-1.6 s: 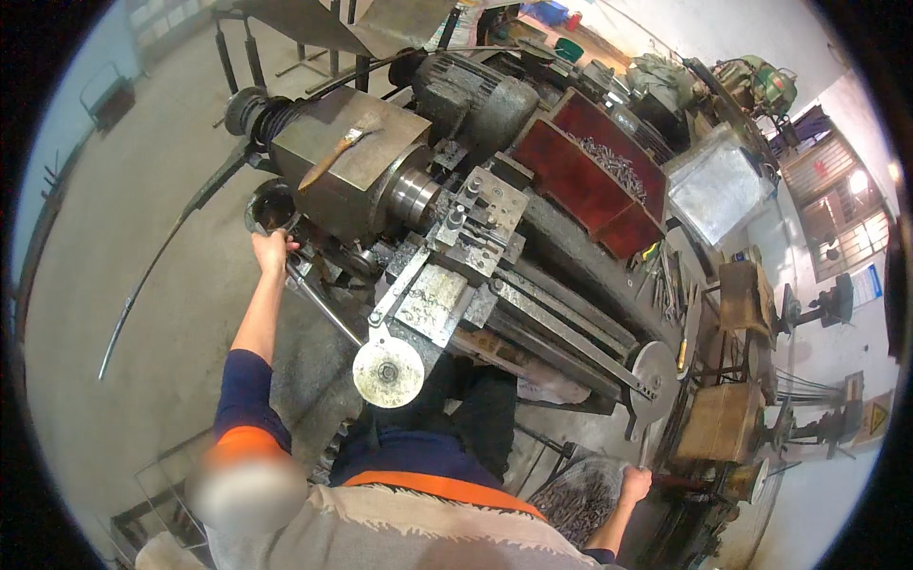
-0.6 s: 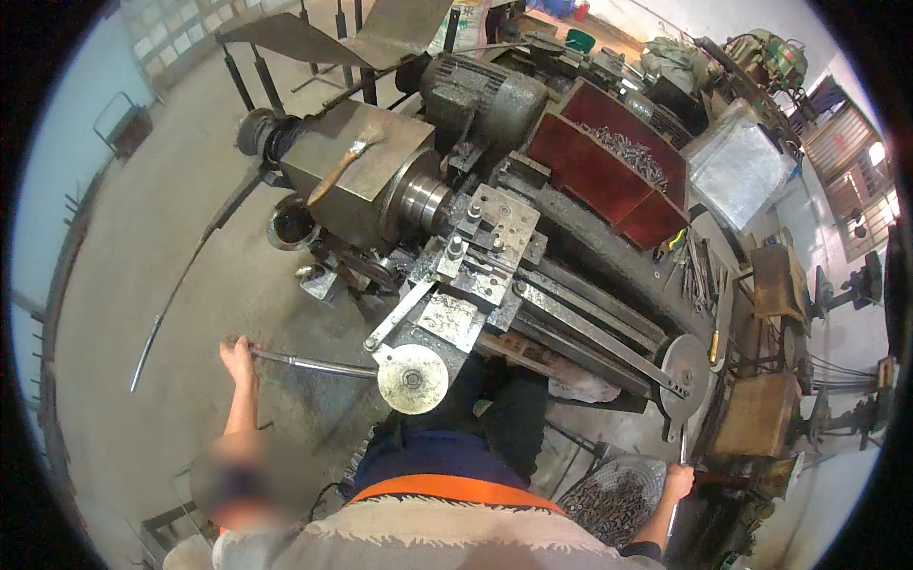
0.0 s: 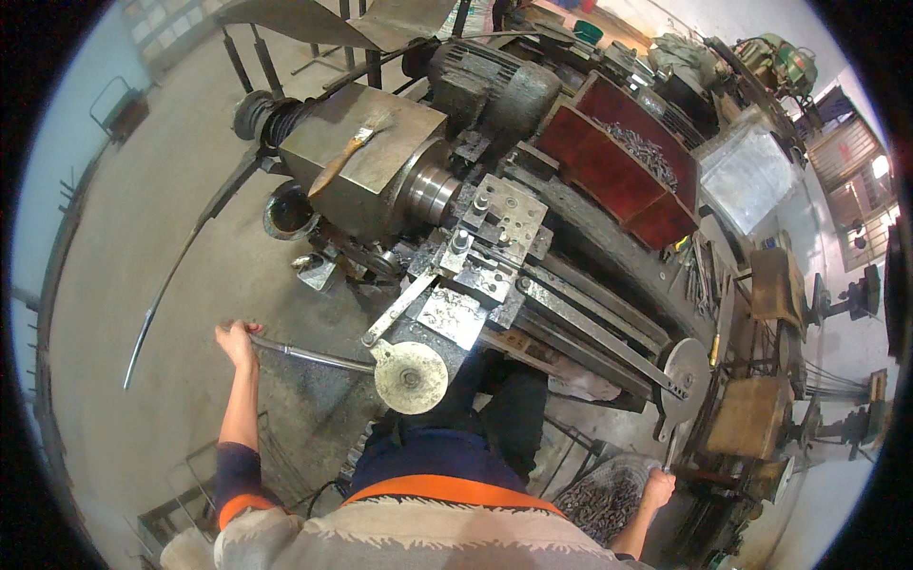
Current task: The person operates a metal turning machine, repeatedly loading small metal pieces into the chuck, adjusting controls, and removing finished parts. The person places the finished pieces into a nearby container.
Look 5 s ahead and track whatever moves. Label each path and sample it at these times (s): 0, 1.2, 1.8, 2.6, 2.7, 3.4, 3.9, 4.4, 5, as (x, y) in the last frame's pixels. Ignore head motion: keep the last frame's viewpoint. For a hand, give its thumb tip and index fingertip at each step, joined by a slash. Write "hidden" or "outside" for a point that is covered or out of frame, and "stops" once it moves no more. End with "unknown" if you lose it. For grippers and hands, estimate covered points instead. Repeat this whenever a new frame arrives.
steel feed lever with grey disc: (668, 462) (699, 477) stops
long steel collet lever: (183, 252) (183, 252) (183, 252) (214, 293) (212, 291) (206, 311) stops
small metal sleeve: hidden hidden hidden hidden hidden (429, 235) (421, 267) (442, 293) (457, 199)
left hand: (239, 323)/(232, 318) (302, 266)/(297, 260) (306, 271)/(299, 259) (226, 308)/(211, 314) (227, 305)/(212, 308) (421, 229)/(440, 256) (424, 280)/(420, 278) (434, 303)/(437, 289) (195, 275)/(195, 255)
right hand: (658, 473)/(662, 478) (642, 465)/(659, 457) (669, 355)/(675, 333) (444, 207)/(454, 192) (447, 207)/(454, 192) (435, 286)/(423, 255) (451, 319)/(430, 287) (467, 348)/(450, 308) (463, 200)/(471, 194)

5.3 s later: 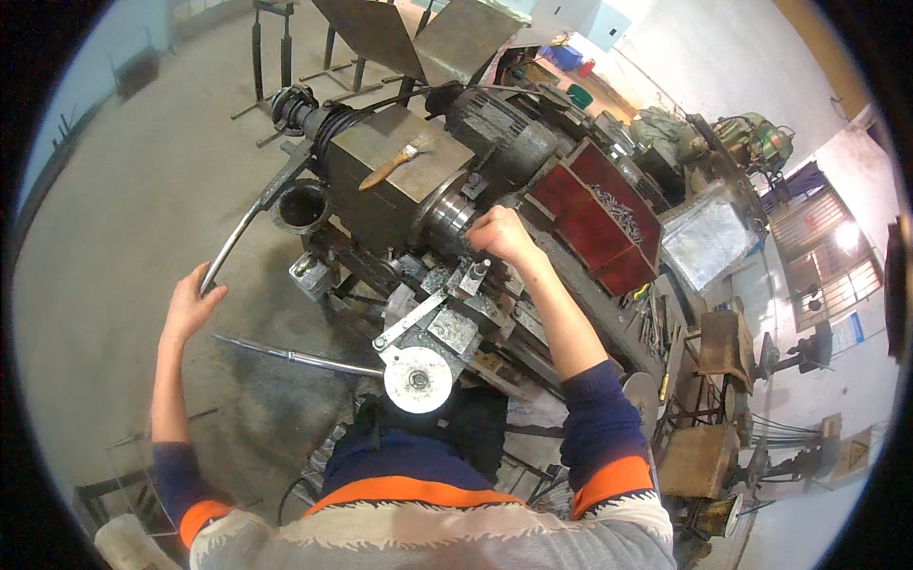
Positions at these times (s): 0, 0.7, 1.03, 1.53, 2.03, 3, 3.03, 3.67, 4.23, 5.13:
chrome feed lever with pale disc: (297, 356) (297, 356) (297, 356) (297, 356) (297, 356) (297, 348) (296, 348) (334, 310) (336, 306) (336, 294)
steel feed lever with grey disc: (660, 486) (660, 486) (660, 486) (660, 486) (652, 478) (625, 482) (625, 480) (641, 482) (628, 482) (665, 483)
long steel collet lever: (214, 271) (181, 222) (182, 216) (212, 207) stops
steel tool carriage: (492, 282) (492, 282) (492, 282) (492, 282) (483, 281) (491, 274) (491, 273) (502, 264) stops
left hand: (221, 288)/(210, 266) (165, 234)/(165, 232) (205, 207)/(207, 191) (297, 261)/(300, 257) (241, 302)/(240, 296) (227, 285)/(225, 280) (227, 284)/(225, 280) (288, 243)/(289, 247) (303, 225)/(301, 233) (298, 268)/(292, 258)
right hand: (476, 238)/(475, 232) (472, 240)/(477, 240) (481, 243)/(477, 232) (624, 363)/(622, 346) (643, 476)/(648, 472) (613, 498)/(615, 499) (613, 497)/(616, 499) (633, 490)/(638, 492) (618, 496)/(624, 500) (600, 485)/(617, 479)

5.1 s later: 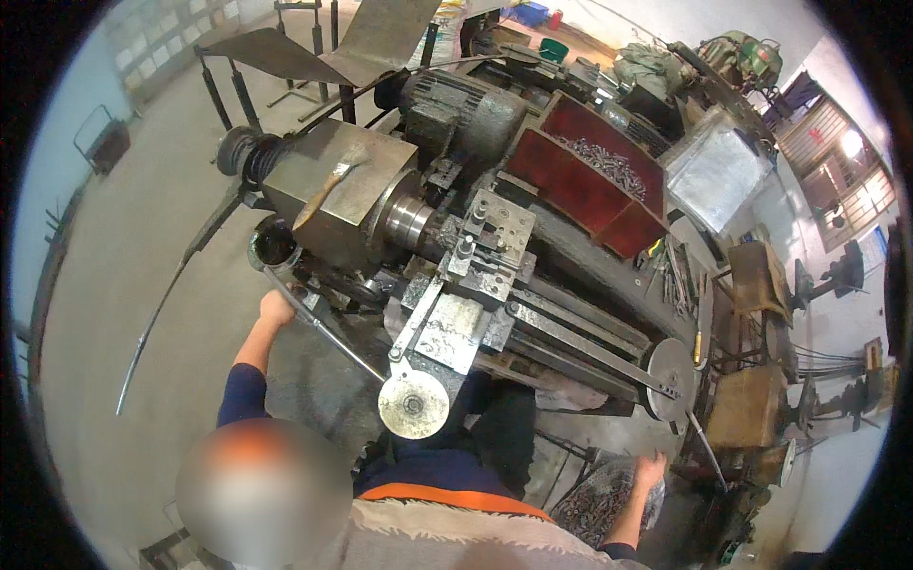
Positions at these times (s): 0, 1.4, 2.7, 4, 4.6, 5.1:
long steel collet lever: (175, 278) (205, 330) (218, 280) stops
small metal sleeve: hidden hidden hidden hidden (579, 394) (505, 342)
left hand: (291, 302)/(284, 294) (221, 337)/(203, 338) (414, 329)/(420, 321) (341, 297)/(339, 286) (516, 367)/(511, 350) (502, 354)/(486, 347)
right hand: (644, 457)/(660, 448) (440, 249)/(442, 235) (593, 303)/(587, 282) (607, 487)/(614, 476) (570, 445)/(574, 401) (522, 385)/(505, 361)

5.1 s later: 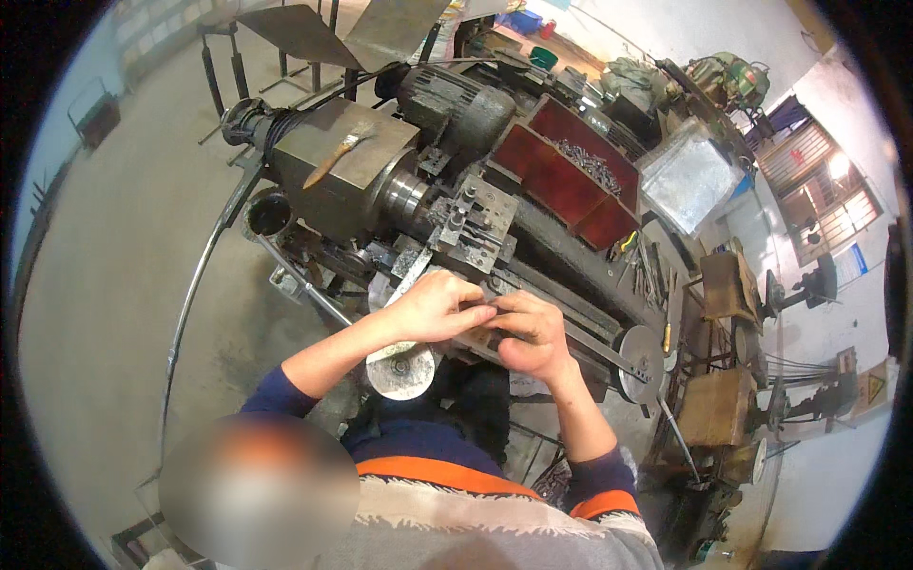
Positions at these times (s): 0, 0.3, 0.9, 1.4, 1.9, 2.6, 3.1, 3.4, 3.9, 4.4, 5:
chrome feed lever with pale disc: (304, 281) (304, 281) (304, 281) (304, 281) (304, 281) (304, 281) (317, 296) (324, 305) (325, 306) (306, 302) (288, 364)
steel feed lever with grey disc: (680, 439) (680, 439) hidden hidden hidden (678, 435) (655, 438) (643, 444) (640, 447) (662, 436) (639, 442)
long steel collet lever: (193, 285) (193, 285) (188, 299) (155, 251) (162, 253) stops
small metal sleeve: (491, 304) (443, 260) (421, 213) (440, 209) (431, 202) hidden hidden hidden hidden hidden hidden
left hand: (488, 313)/(472, 309) (440, 267)/(434, 272) (189, 311)/(179, 297) (142, 275)/(144, 269) (240, 261)/(234, 252) (256, 280)/(254, 265) (268, 233)/(265, 239) (282, 236)/(274, 238) (281, 239)/(272, 239) (247, 253)/(242, 254) (213, 345)/(209, 346)
right hand: (506, 344)/(491, 320) (470, 295)/(450, 275) (440, 224)/(431, 213) (441, 221)/(448, 214) (445, 227)/(438, 209) (651, 409)/(663, 395) (646, 442)/(655, 437) (635, 466)/(640, 470) (630, 467)/(636, 470) (654, 442)/(660, 446) (633, 464)/(636, 471)

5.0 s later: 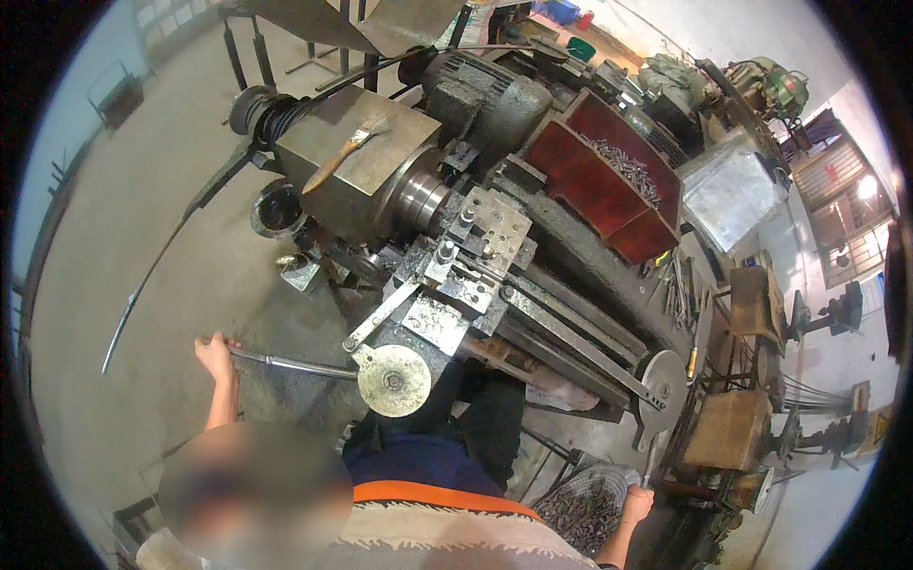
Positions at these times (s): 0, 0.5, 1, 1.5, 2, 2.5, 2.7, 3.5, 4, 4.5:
steel feed lever with grey disc: (646, 473) (646, 474) (681, 462) (678, 480) stops
long steel collet lever: (164, 248) (164, 248) (164, 248) (164, 248) (164, 248) (168, 241) (173, 254) (170, 308) (170, 308) (181, 294)
small metal sleeve: hidden hidden hidden hidden hidden hidden hidden (443, 264) (421, 268) (448, 209)
left hand: (218, 335)/(214, 335) (221, 314)/(218, 316) (214, 345)/(212, 347) (274, 270)/(270, 259) (299, 271)/(292, 269) (199, 214)/(194, 204) (177, 269)/(163, 264) (431, 246)/(451, 269) (422, 252)/(410, 278) (196, 265)/(187, 256)
right hand: (638, 489)/(640, 495) (638, 486)/(642, 494) (675, 463)/(680, 467) (644, 474)/(657, 468) (662, 447)/(668, 439) (484, 230)/(477, 208) (443, 219)/(449, 209) (437, 319)/(431, 275) (435, 308)/(413, 284) (459, 218)/(455, 210)

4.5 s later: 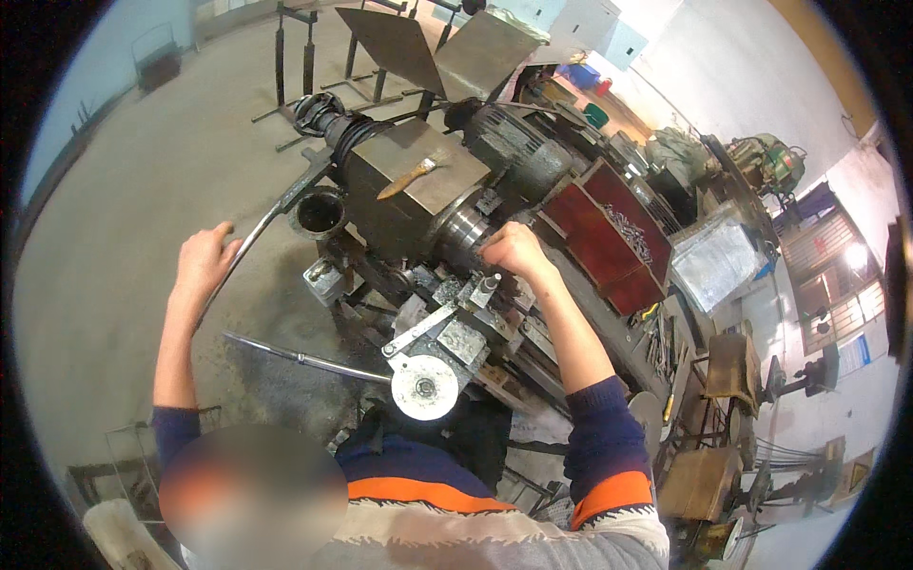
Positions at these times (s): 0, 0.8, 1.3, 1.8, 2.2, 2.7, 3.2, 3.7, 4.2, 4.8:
chrome feed lever with pale disc: (304, 359) (304, 359) (304, 359) (304, 359) (306, 364) (304, 351) (304, 347) (326, 328) (346, 311) (341, 311)
steel feed lever with grey disc: (657, 501) (657, 501) (657, 501) (657, 501) (649, 495) (625, 498) (625, 494) (643, 497) (627, 497) (658, 491)
long steel collet lever: (231, 266) (196, 208) (208, 217) stops
steel tool carriage: (504, 292) (504, 292) (504, 292) (504, 292) (504, 287) (502, 284) (499, 281) (498, 278) (500, 274) (492, 272)
left hand: (241, 245)/(231, 235) (172, 223)/(172, 222) (309, 275)/(303, 266) (281, 282)/(281, 269) (240, 313)/(240, 313) (240, 289)/(240, 288) (238, 280)/(240, 277) (276, 261)/(277, 265) (320, 236)/(311, 232) (321, 237)/(322, 240)
right hand: (490, 256)/(486, 248) (486, 256)/(487, 252) (566, 297)/(567, 277) (648, 445)/(656, 434) (639, 497)/(645, 498) (613, 511)/(617, 512) (613, 508)/(620, 510) (637, 499)/(643, 503) (618, 509)/(621, 514) (651, 486)/(660, 487)

